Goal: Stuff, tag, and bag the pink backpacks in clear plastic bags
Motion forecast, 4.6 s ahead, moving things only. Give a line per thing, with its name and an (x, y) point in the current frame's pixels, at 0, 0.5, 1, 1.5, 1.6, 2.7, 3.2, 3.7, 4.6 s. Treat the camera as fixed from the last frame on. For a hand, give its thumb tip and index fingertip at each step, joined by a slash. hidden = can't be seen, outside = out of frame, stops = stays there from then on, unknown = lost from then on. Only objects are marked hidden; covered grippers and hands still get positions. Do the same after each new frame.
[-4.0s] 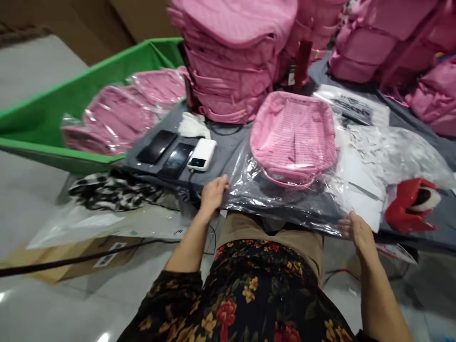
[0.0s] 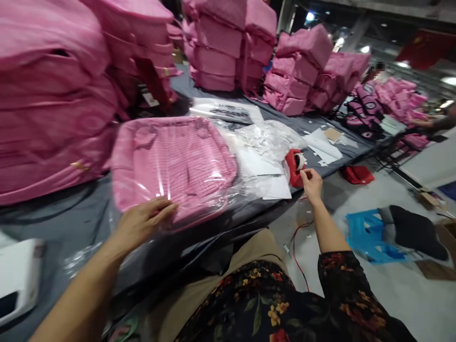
clear plastic bag: (178, 187) (182, 184) (179, 186) (181, 184) (183, 184) (190, 183) (192, 183) (192, 184) (186, 180)
left hand: (180, 205)/(172, 217) (179, 205)/(173, 216) (179, 205)/(173, 217) (180, 201)/(175, 214) (181, 201)/(176, 214) (152, 212)/(156, 212) (151, 212)/(155, 212) (151, 212)/(152, 215) (153, 210)/(156, 212)
right hand: (300, 170)/(301, 174) (302, 167)/(306, 174) (303, 178)/(308, 184) (205, 201)/(215, 192) (206, 197)/(210, 188) (294, 162)/(297, 166) (304, 162)/(308, 170) (304, 173)/(309, 185) (170, 199)/(170, 187)

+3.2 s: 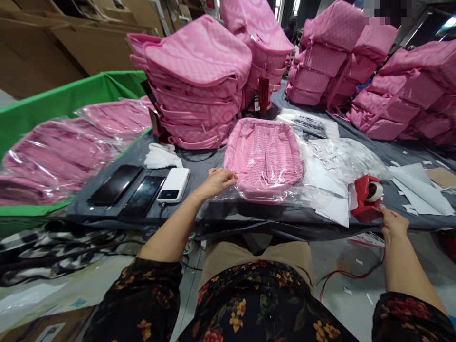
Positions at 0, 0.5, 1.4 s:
right hand: (379, 195)/(382, 207) (375, 207)/(377, 223) (247, 178)/(249, 170)

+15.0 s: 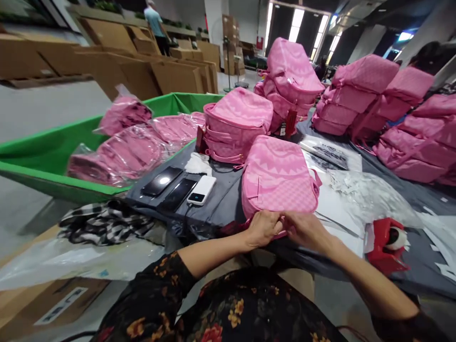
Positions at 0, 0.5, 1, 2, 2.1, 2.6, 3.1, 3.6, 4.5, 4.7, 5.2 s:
pink patterned backpack: (278, 182) (282, 191) (273, 188) (282, 182) (280, 182) (282, 188) (306, 183) (257, 184) stops
translucent white paper sleeve: hidden hidden hidden hidden hidden hidden hidden (343, 245) (346, 247) (323, 251) (296, 262)
left hand: (281, 220)/(280, 223) (277, 229)/(275, 230) (281, 238)/(272, 237) (318, 234)/(325, 220) (298, 246)/(304, 236) (291, 245)/(299, 240) unknown
right hand: (285, 219)/(278, 212) (316, 230)/(311, 228) (317, 198)/(315, 195) unknown

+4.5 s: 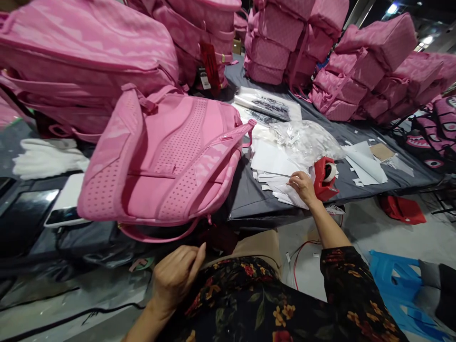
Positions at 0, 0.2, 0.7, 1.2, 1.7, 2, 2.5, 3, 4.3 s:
translucent white paper sleeve: (296, 195) (275, 208) (248, 233) (245, 230) (232, 235) (223, 239) (219, 232) (208, 233) (208, 240)
dark red hang tag: (220, 237) (220, 237) (220, 237) (214, 220) (225, 238) (220, 232) hidden hidden hidden
left hand: (204, 248)/(203, 257) (250, 240)/(245, 214) (236, 240)/(239, 237) (219, 219)/(220, 218) (223, 244)/(221, 232) (216, 241)/(217, 233) (205, 221)/(205, 218) unknown
right hand: (286, 181)/(288, 185) (272, 204)/(276, 207) (250, 221)/(251, 224) (249, 215)/(247, 216) (216, 212)/(227, 219) (208, 222)/(218, 222) (214, 216)/(220, 215) (216, 201)/(223, 201) (211, 212)/(215, 215)

